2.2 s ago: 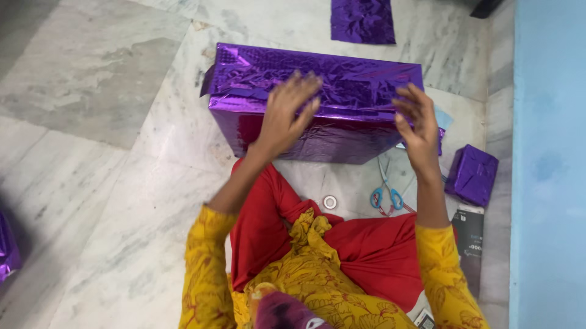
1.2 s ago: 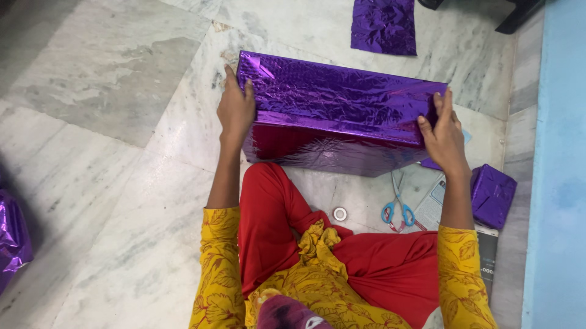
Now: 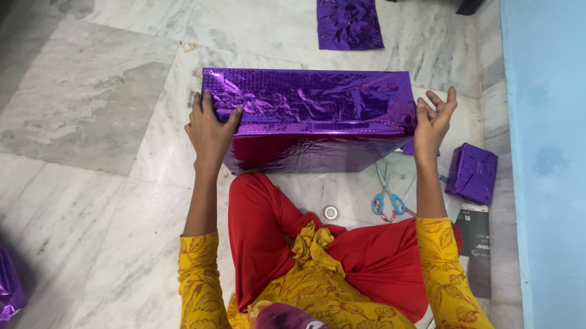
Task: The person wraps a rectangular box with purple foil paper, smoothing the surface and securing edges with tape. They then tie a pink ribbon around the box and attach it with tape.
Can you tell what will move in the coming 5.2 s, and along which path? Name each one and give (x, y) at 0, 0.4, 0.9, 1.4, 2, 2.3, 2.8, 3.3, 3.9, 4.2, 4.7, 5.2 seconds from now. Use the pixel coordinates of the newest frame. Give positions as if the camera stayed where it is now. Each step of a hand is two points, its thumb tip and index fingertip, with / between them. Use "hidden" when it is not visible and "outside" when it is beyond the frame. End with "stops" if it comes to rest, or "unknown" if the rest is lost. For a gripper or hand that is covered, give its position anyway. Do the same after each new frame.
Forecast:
small white tape roll: (331, 213) (331, 213) (331, 213) (331, 213) (331, 213) (331, 213) (331, 213) (331, 213) (331, 213) (331, 213) (350, 203) (353, 212)
left hand: (240, 109)/(205, 91) (240, 110)/(205, 93) (315, 131)/(302, 105) (332, 147)/(318, 117) (331, 148)/(317, 117) (331, 147)/(319, 116) (331, 148)/(317, 117) (330, 146)/(317, 115) (322, 197)/(314, 177) (331, 220)/(323, 195) (352, 216)/(350, 192) (357, 223)/(357, 198)
right hand: (422, 102)/(453, 86) (415, 107)/(446, 91) (422, 87)/(436, 71) (322, 94)/(323, 89) (318, 94)/(320, 89) (317, 95)/(318, 90) (315, 94)/(320, 87) (315, 80)/(328, 55) (402, 184)/(423, 175) (389, 195)/(401, 186) (368, 200)/(369, 191) (363, 204)/(368, 190)

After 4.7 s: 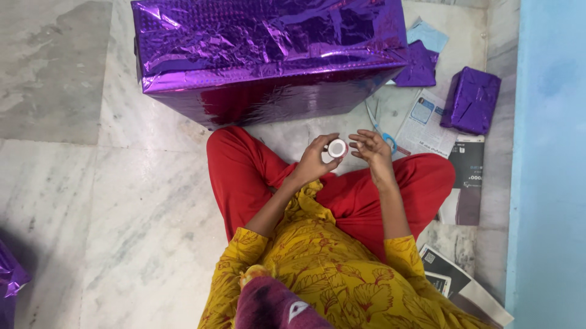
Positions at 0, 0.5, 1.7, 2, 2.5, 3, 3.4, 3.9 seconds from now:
small white tape roll: (337, 148) (340, 158) (317, 152) (313, 157) (322, 157) (324, 155) (313, 151) (326, 160)
blue-handled scissors: (377, 129) (377, 129) (377, 129) (377, 129) (375, 130) (397, 165) (366, 172) (361, 169)
left hand: (340, 161)/(337, 135) (345, 169)/(345, 142) (325, 156)/(328, 128) (322, 160)/(321, 127) (329, 167)/(328, 120) (330, 164)/(325, 117) (315, 160)/(309, 116) (331, 167)/(325, 125)
right hand: (358, 142)/(359, 132) (351, 148)/(357, 131) (343, 140)/(362, 128) (343, 139)/(378, 119) (365, 146)/(389, 140) (411, 185)/(394, 175) (385, 193)/(364, 174) (377, 189)/(359, 175)

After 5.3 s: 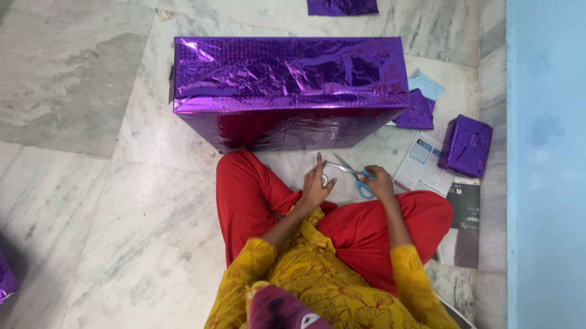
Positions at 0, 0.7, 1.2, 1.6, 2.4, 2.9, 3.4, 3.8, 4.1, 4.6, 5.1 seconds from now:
left hand: (338, 178)/(316, 147) (347, 181)/(318, 134) (328, 177)/(291, 131) (198, 115)/(169, 102) (198, 89)/(183, 84) (194, 87)/(179, 82) (193, 87)/(180, 83) (193, 88)/(181, 83) (194, 88)/(182, 83) (196, 88)/(181, 82) (169, 51)/(190, 46)
right hand: (357, 176)/(363, 161) (356, 164)/(359, 155) (354, 158)/(359, 159) (318, 115)/(319, 109) (180, 62)/(169, 57) (190, 65)/(192, 62) (191, 76)/(190, 74) (191, 75)/(191, 74) (197, 73)/(195, 73) (193, 82)/(174, 74) (173, 47)/(162, 31)

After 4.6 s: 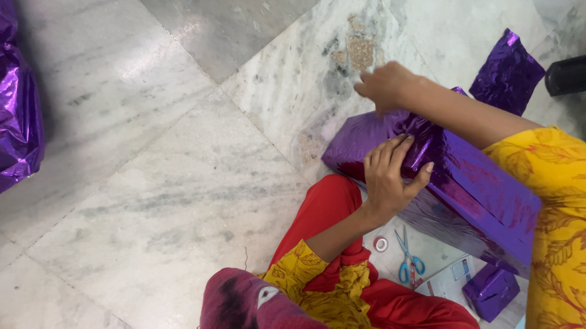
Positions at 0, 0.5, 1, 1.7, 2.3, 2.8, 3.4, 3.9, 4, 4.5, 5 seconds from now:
large box wrapped in purple foil: (444, 183) (444, 183) (444, 183) (444, 183) (444, 183) (444, 183) (444, 183) (442, 177) (448, 178) (471, 180) (471, 180)
small white tape roll: (380, 244) (380, 244) (380, 244) (380, 244) (380, 244) (380, 244) (380, 244) (380, 244) (380, 244) (385, 230) (425, 252)
left hand: (432, 166)/(409, 137) (419, 98)/(417, 91) (430, 101)/(425, 93) (420, 105)/(418, 102) (417, 99)/(415, 99) (407, 100)/(407, 92) (476, 183)/(481, 146) (412, 141)/(392, 109) (401, 147)/(377, 117) (382, 247)/(386, 223) (425, 262)/(431, 244)
right hand: (381, 116)/(366, 90) (476, 136)/(481, 114) (514, 281)/(523, 266) (485, 311)/(485, 295) (470, 312)/(469, 296) (460, 308)/(458, 290) (458, 305)/(458, 292) (566, 286)/(573, 261) (577, 289)/(568, 256) (447, 275)/(446, 267) (444, 269)/(449, 259)

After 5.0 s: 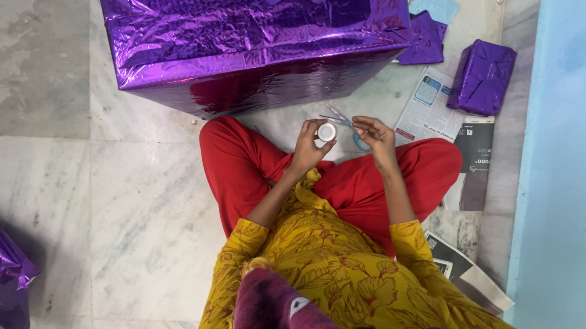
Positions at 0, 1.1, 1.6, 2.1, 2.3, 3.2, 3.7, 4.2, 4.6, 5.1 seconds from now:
small white tape roll: (327, 133) (319, 136) (326, 142) (325, 144) (326, 143) (301, 153) (318, 169) (324, 164) (322, 147) hidden
blue-handled scissors: (352, 126) (352, 126) (352, 126) (354, 130) (352, 133) (372, 174) (363, 176) (359, 171) (402, 118) (369, 121)
left hand: (334, 142)/(326, 122) (332, 137)/(329, 111) (342, 149)/(334, 109) (328, 150)/(331, 107) (329, 149)/(332, 106) (312, 170)/(296, 98) (326, 187)/(315, 114) (331, 181)/(320, 115) (332, 155)/(319, 114) (332, 157)/(323, 119)
right hand: (357, 132)/(357, 119) (349, 127)/(369, 100) (352, 129)/(401, 102) (354, 141)/(366, 124) (355, 145)/(365, 128) (392, 201)/(363, 180) (392, 211)/(347, 164) (383, 202)/(358, 179) (391, 111)/(390, 120) (359, 134)/(385, 126)

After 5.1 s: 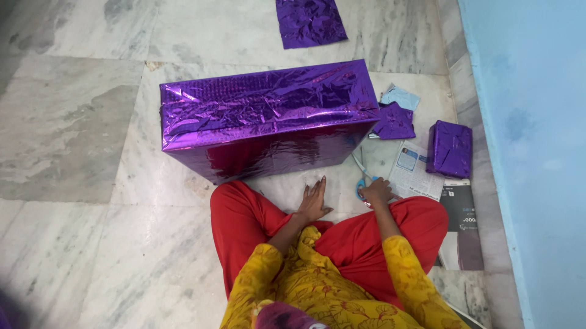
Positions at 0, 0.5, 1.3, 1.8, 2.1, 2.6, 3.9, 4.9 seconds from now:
left hand: (334, 208)/(324, 174) (334, 181)/(327, 142) (335, 160)/(326, 125) (365, 115)/(364, 88) (361, 111)/(362, 88) (362, 105)/(363, 87) (376, 99)/(376, 74) (372, 101)/(372, 85)
right hand: (357, 187)/(379, 180) (376, 171)/(372, 164) (382, 162)/(382, 155) (399, 97)/(400, 85) (386, 85)/(386, 77) (363, 84)/(361, 76) (373, 91)/(384, 80) (374, 87)/(381, 76)

